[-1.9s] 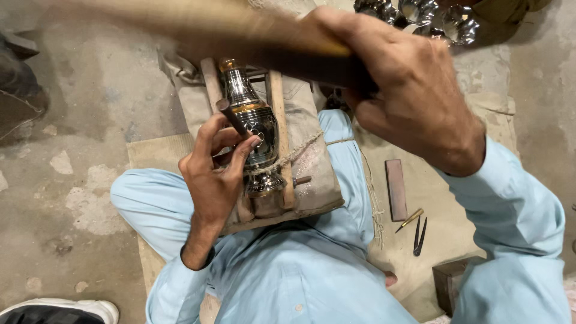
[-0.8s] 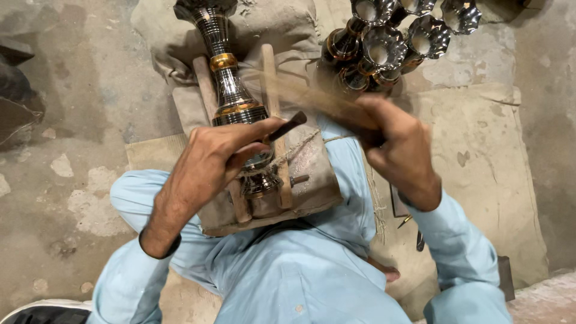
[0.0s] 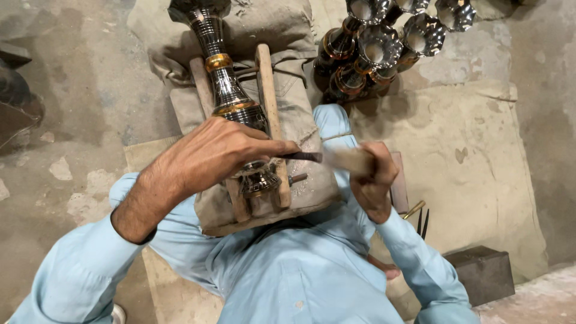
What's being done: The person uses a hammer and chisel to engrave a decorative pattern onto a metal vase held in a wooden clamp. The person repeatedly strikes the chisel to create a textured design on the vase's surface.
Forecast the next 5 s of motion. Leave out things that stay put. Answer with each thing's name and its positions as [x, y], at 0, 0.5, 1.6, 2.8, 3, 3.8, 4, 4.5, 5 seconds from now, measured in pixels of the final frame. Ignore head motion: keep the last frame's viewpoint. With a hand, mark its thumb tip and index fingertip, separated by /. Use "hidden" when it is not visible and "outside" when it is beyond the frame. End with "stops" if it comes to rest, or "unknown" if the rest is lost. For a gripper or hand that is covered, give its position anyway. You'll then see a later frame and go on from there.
wooden mallet stick: [353, 162] [346, 134] [379, 116] [316, 92] [209, 43] [234, 46] [254, 49] [337, 70] [375, 96]
dark metal chisel: [295, 157] [287, 134] [287, 128] [213, 135] [209, 140] [223, 125] [230, 122] [259, 119] [278, 132]
left hand: [260, 157]/[298, 145] [264, 148]/[293, 126] [261, 146]/[283, 116] [237, 145]/[201, 123] [234, 147]/[197, 132] [241, 144]/[210, 118] [244, 142]/[221, 114] [250, 146]/[250, 110] [259, 154]/[276, 121]
right hand: [355, 158]/[362, 151] [348, 164]/[357, 143] [362, 141]/[370, 117] [337, 98]/[309, 65] [313, 86]/[284, 47] [321, 76]/[296, 41] [324, 81]/[303, 47] [358, 99]/[349, 70] [355, 135]/[357, 116]

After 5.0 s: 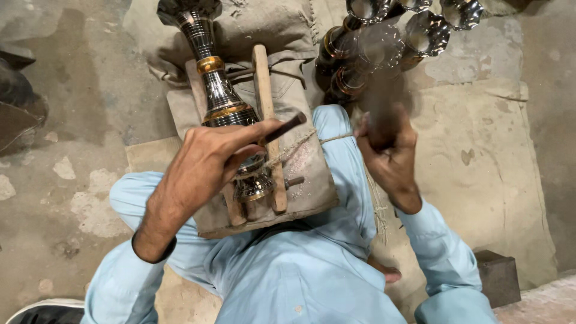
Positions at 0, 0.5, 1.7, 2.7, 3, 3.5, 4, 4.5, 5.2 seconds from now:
wooden mallet stick: [383, 95] [418, 144] [312, 127] [377, 56] [352, 49] [292, 62] [251, 56] [258, 79] [303, 83]
dark metal chisel: [282, 131] [290, 148] [287, 117] [264, 111] [251, 110] [230, 121] [212, 138] [221, 131] [260, 115]
left hand: [262, 152]/[279, 119] [256, 164]/[287, 134] [269, 140]/[287, 102] [253, 135]/[259, 99] [247, 138]/[242, 104] [237, 145]/[217, 115] [236, 146]/[202, 130] [241, 145]/[210, 122] [251, 142]/[249, 116]
right hand: [362, 134]/[364, 115] [356, 152]/[366, 139] [347, 161]/[335, 122] [362, 110]/[370, 71] [354, 91]/[350, 44] [341, 79]/[323, 39] [329, 81]/[312, 34] [324, 71]/[293, 36] [345, 90]/[345, 59]

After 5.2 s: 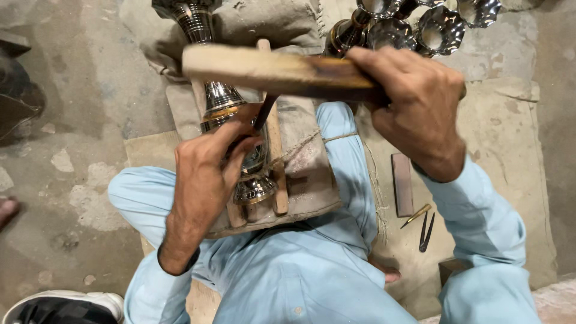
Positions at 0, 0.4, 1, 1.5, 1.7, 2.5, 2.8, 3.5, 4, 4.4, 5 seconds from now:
wooden mallet stick: [311, 77] [376, 58] [338, 118] [334, 125] [335, 127] [391, 126] [401, 123] [399, 47] [324, 23] [282, 62] [257, 65]
dark metal chisel: [265, 111] [278, 115] [290, 137] [295, 123] [299, 132] [304, 126] [303, 124] [266, 100] [233, 108] [224, 120] [211, 134]
left hand: [255, 139]/[253, 112] [261, 144]/[270, 106] [264, 158]/[285, 126] [265, 139]/[292, 112] [258, 138]/[295, 118] [272, 129]/[302, 109] [266, 132]/[296, 110] [252, 131]/[257, 90] [237, 135]/[222, 98] [239, 139]/[211, 112] [238, 141]/[198, 123]
right hand: [356, 86]/[356, 52] [363, 115]/[362, 82] [364, 133]/[367, 118] [351, 160]/[354, 123] [355, 164]/[358, 130] [358, 159]/[378, 133] [362, 157]/[378, 131] [375, 100]/[382, 55] [366, 63]/[326, 10] [347, 66]/[299, 27] [335, 75]/[300, 24]

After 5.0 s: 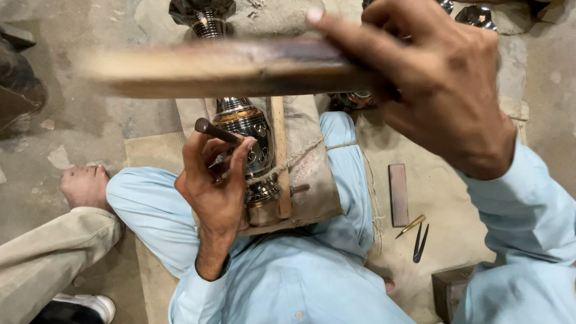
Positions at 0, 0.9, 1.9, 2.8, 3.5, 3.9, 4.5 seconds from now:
wooden mallet stick: [275, 68] [287, 50] [352, 86] [384, 108] [397, 75] [337, 67] [257, 51]
dark metal chisel: [221, 134] [240, 117] [275, 103] [302, 120] [289, 107] [258, 98] [218, 117]
left hand: [246, 142]/[210, 122] [256, 137]/[228, 107] [268, 135]/[267, 95] [275, 137]/[299, 106] [269, 130]/[285, 90] [253, 126]/[250, 87] [239, 134]/[208, 109]
right hand: [346, 81]/[319, 32] [381, 75]/[346, 25] [377, 112]/[370, 77] [365, 156]/[382, 121] [380, 134]/[390, 90] [385, 87]/[381, 41] [353, 66]/[296, 13]

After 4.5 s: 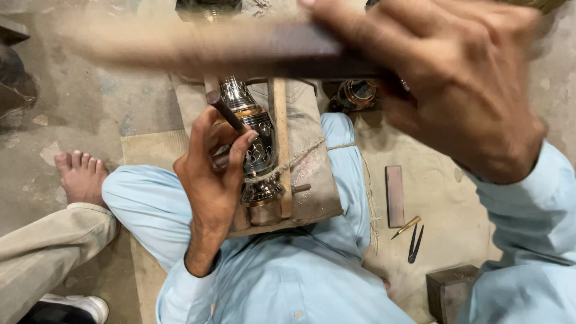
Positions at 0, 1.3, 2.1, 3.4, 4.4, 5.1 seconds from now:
wooden mallet stick: [279, 50] [301, 69] [357, 76] [428, 172] [371, 157] [377, 103]
dark metal chisel: [229, 115] [232, 122] [270, 92] [317, 146] [318, 138] [312, 116]
left hand: [249, 133]/[220, 107] [252, 134]/[221, 111] [270, 124]/[263, 83] [287, 139]/[318, 131] [288, 147]/[321, 128] [283, 134]/[307, 105]
right hand: [371, 68]/[322, 14] [377, 68]/[327, 20] [403, 107]/[392, 63] [366, 169]/[383, 158] [359, 173]/[373, 158] [381, 145]/[391, 110]

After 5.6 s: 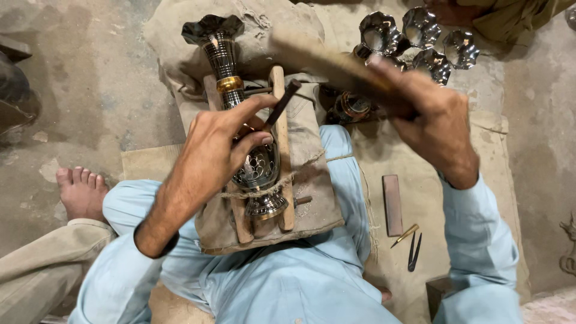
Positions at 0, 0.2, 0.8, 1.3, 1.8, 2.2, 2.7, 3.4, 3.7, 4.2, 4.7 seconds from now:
wooden mallet stick: [347, 75] [339, 77] [334, 69] [376, 94] [428, 181] [336, 163] [368, 159] [370, 154] [423, 152] [381, 98] [350, 89]
dark metal chisel: [280, 107] [264, 105] [259, 106] [287, 116] [304, 154] [306, 137] [310, 148] [307, 152] [306, 150] [293, 120] [280, 110]
left hand: [269, 137]/[275, 97] [263, 136]/[256, 97] [263, 140]/[255, 99] [269, 147]/[282, 106] [266, 154]/[305, 141] [283, 150]/[307, 126] [280, 157]/[312, 138] [268, 152]/[306, 135] [267, 150]/[302, 134] [272, 144]/[290, 110] [267, 139]/[276, 99]
right hand: [386, 102]/[385, 57] [383, 92]/[368, 45] [398, 98]/[368, 42] [389, 132]/[392, 97] [380, 158]/[388, 151] [357, 182]/[356, 154] [369, 168]/[383, 155] [367, 167]/[381, 153] [371, 166]/[380, 152] [386, 147]/[401, 110] [392, 118]/[387, 73]

